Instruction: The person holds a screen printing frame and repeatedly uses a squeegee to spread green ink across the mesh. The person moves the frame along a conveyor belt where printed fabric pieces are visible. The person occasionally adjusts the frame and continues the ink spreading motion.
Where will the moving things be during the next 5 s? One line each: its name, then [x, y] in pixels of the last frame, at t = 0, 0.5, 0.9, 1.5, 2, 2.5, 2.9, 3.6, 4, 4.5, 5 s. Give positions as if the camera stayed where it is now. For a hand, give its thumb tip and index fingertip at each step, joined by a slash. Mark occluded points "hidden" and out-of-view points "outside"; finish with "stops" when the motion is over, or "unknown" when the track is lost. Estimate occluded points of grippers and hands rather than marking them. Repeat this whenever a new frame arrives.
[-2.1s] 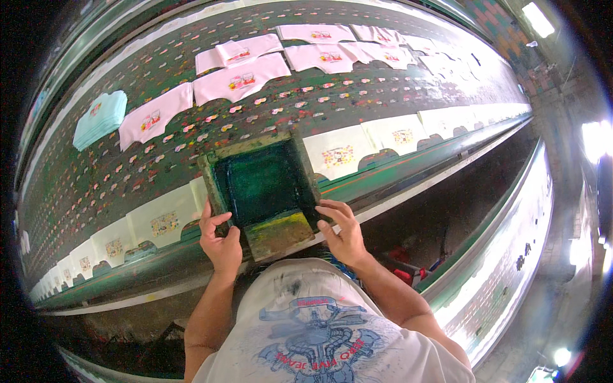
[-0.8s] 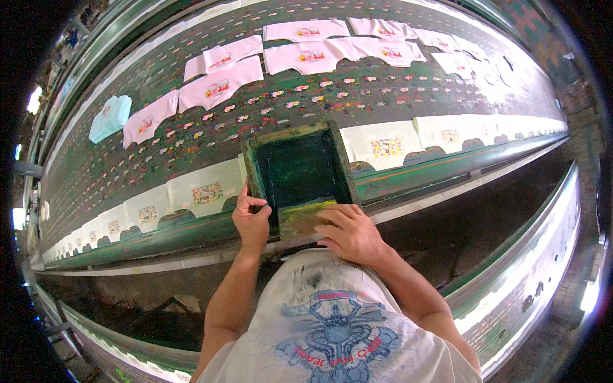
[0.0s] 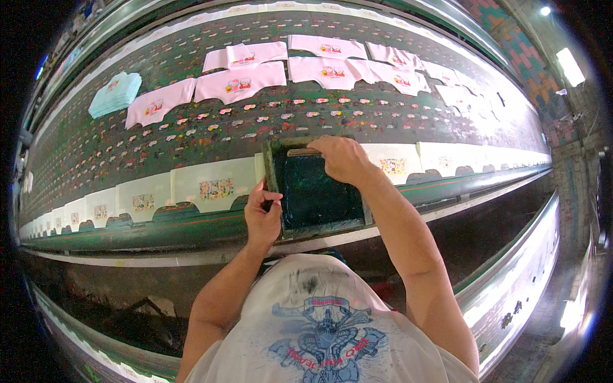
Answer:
wooden screen printing frame with green ink: [319, 190] [319, 190] [315, 183] [358, 171] [431, 168] [447, 169] [459, 169] [483, 185] [483, 185] [483, 185] [463, 186]
paint-stained wooden squeegee: [312, 151] [317, 194] [317, 231] [339, 222] [339, 222] [339, 222] [347, 217] [356, 166] [371, 175] [395, 190] [429, 214]
left hand: [276, 203]/[278, 198] [278, 204]/[277, 197] [279, 210]/[276, 191] [304, 205]/[307, 195] [360, 198]/[360, 189] [353, 199]/[352, 190] [349, 200]/[348, 195] [342, 186]/[337, 176] [350, 186]/[347, 184] [345, 185]/[342, 180] [351, 188]/[347, 180]
right hand: [325, 156]/[313, 148] [332, 196]/[316, 186] [329, 235]/[319, 220] [387, 218]/[388, 204] [433, 212]/[433, 200] [452, 197]/[451, 191] [422, 223]/[422, 214] [392, 167]/[376, 162] [392, 182]/[378, 175] [388, 210]/[381, 200] [397, 219]/[395, 203]

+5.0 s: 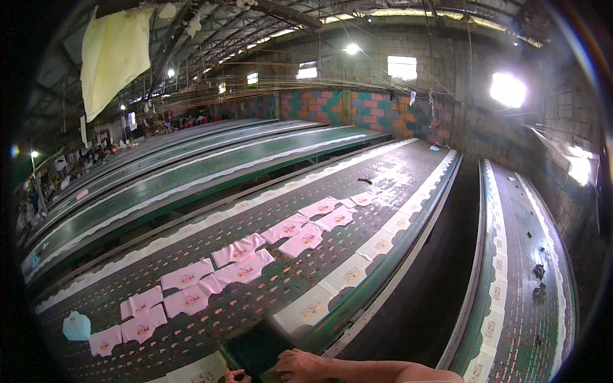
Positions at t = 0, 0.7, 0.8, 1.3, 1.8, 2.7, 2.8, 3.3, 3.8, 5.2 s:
wooden screen printing frame with green ink: [261, 349] [274, 315] [282, 310] [319, 297] [322, 302] [317, 312] [317, 312] [317, 312] [317, 313] [357, 275]
paint-stained wooden squeegee: [276, 375] [295, 305] [295, 305] [295, 305] [295, 305] [330, 289] [318, 287] [309, 293] [335, 306] [379, 278]
left hand: [247, 375]/[242, 371] [250, 376]/[246, 373] [262, 367]/[260, 365] [303, 345]/[300, 343] [301, 346]/[294, 345] [305, 345]/[301, 344] [305, 344]/[300, 341] [305, 339]/[292, 331] [306, 346]/[299, 335] [345, 308]/[340, 305]
right hand: [288, 382]/[279, 371] [320, 351]/[310, 341] [329, 341]/[320, 331] [363, 311]/[355, 303] [370, 291]/[363, 287] [337, 312]/[328, 315] [327, 305]/[317, 308] [329, 310]/[316, 311] [352, 328]/[340, 322] [392, 269]/[387, 266]

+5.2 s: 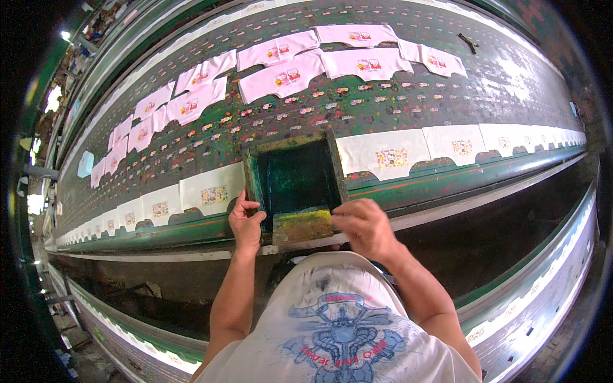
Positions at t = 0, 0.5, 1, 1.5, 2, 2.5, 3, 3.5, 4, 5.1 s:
wooden screen printing frame with green ink: [295, 187] [296, 185] [296, 185] [298, 186] [335, 173] [398, 165] [398, 167] [397, 167] [397, 167] [457, 155]
paint-stained wooden squeegee: [303, 226] [311, 212] [320, 173] [334, 227] [356, 220] [356, 220] [361, 222] [369, 155] [384, 187] [465, 190]
left hand: [263, 213]/[256, 207] [270, 213]/[266, 211] [273, 213]/[270, 212] [271, 211]/[269, 211] [300, 204]/[298, 204] [356, 195]/[353, 192] [355, 195]/[352, 193] [356, 186]/[351, 173] [355, 191]/[354, 177] [423, 178]/[426, 167]
right hand: [345, 226]/[335, 218] [318, 209]/[306, 204] [310, 176]/[291, 167] [314, 237]/[299, 222] [387, 215]/[389, 201] [442, 205]/[442, 193] [417, 221]/[410, 207] [411, 149]/[397, 143] [415, 180]/[397, 170] [488, 191]/[488, 179]

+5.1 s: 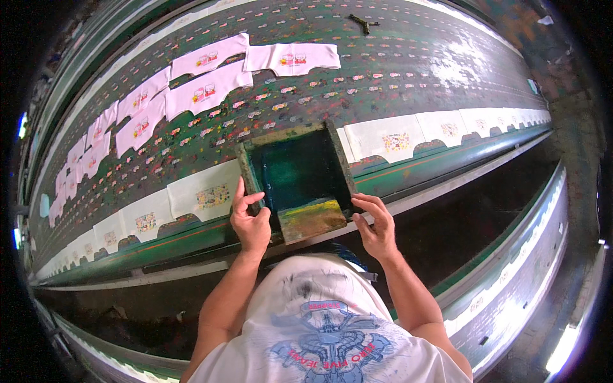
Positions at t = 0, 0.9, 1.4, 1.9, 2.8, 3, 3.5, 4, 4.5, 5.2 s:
wooden screen printing frame with green ink: [295, 178] [312, 174] [314, 173] [315, 177] [332, 166] [375, 154] [404, 149] [400, 151] stops
paint-stained wooden squeegee: [311, 219] [311, 219] [319, 206] [317, 154] [357, 205] [357, 205] [357, 205] [364, 204] [367, 132] [378, 205]
left hand: [263, 208]/[260, 197] [275, 206]/[269, 201] [281, 204]/[277, 202] [283, 200]/[280, 192] [294, 201]/[294, 188] [338, 185]/[340, 174] [366, 179]/[364, 170] [367, 180]/[367, 173] [370, 174]/[369, 162] [371, 182]/[372, 163]
right hand: [354, 215]/[352, 201] [346, 228]/[337, 215] [342, 202]/[327, 197] [328, 157]/[308, 150] [381, 202]/[382, 186] [418, 188]/[418, 174] [441, 184]/[441, 172] [421, 192]/[411, 182] [413, 127]/[399, 120] [421, 205]/[414, 187]

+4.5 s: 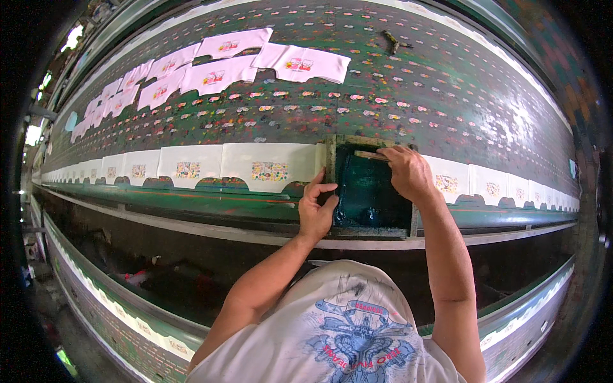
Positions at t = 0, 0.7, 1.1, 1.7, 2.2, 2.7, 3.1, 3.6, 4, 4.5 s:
wooden screen printing frame with green ink: [372, 187] [371, 191] [396, 183] [451, 192] [447, 193] [446, 194] [446, 194] [443, 189] [460, 185] [518, 212]
paint-stained wooden squeegee: [377, 156] [363, 231] [362, 224] [362, 224] [376, 229] [398, 172] [398, 185] [366, 222] [358, 208] [461, 201]
left hand: [334, 199]/[335, 187] [331, 207]/[337, 189] [348, 203]/[356, 191] [407, 208]/[411, 198] [409, 210]/[412, 203] [409, 209]/[415, 204] [410, 210]/[416, 205] [403, 206]/[406, 203] [417, 206]/[419, 201] [490, 221]/[490, 199]
right hand: [396, 166]/[383, 154] [371, 251]/[370, 229] [424, 232]/[428, 219] [470, 234]/[474, 223] [447, 241]/[445, 227] [460, 182]/[453, 174] [457, 194]/[448, 183] [440, 237]/[436, 222] [475, 232]/[479, 219] [522, 223]/[511, 211]

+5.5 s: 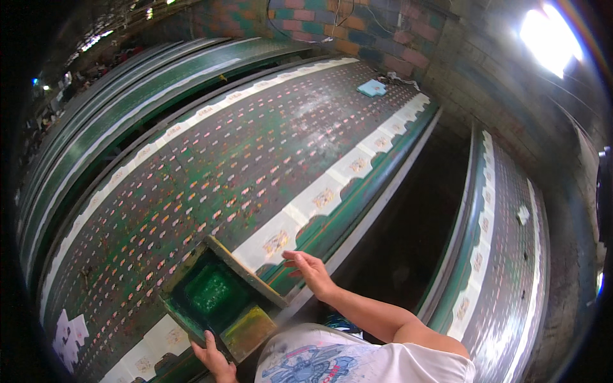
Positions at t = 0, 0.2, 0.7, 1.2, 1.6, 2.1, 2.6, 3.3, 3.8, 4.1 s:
wooden screen printing frame with green ink: [218, 297] [233, 283] [266, 230] [317, 181] [349, 155] [356, 146] [377, 133] [391, 109] [403, 109] [412, 107]
left hand: [205, 332]/[194, 326] [223, 324]/[208, 325] [256, 269]/[239, 269] [315, 215]/[296, 216] [350, 184]/[331, 187] [355, 168]/[337, 174] [378, 150]/[364, 158] [393, 123]/[381, 126] [410, 122]/[405, 133] [422, 121]/[418, 129]
right hand: [296, 255]/[284, 252] [331, 223]/[319, 223] [359, 204]/[349, 206] [387, 158]/[381, 160] [405, 135]/[400, 136] [407, 131]/[404, 128] [412, 116]/[409, 112] [415, 105]/[413, 99] [404, 91]/[401, 85] [392, 85]/[389, 80]

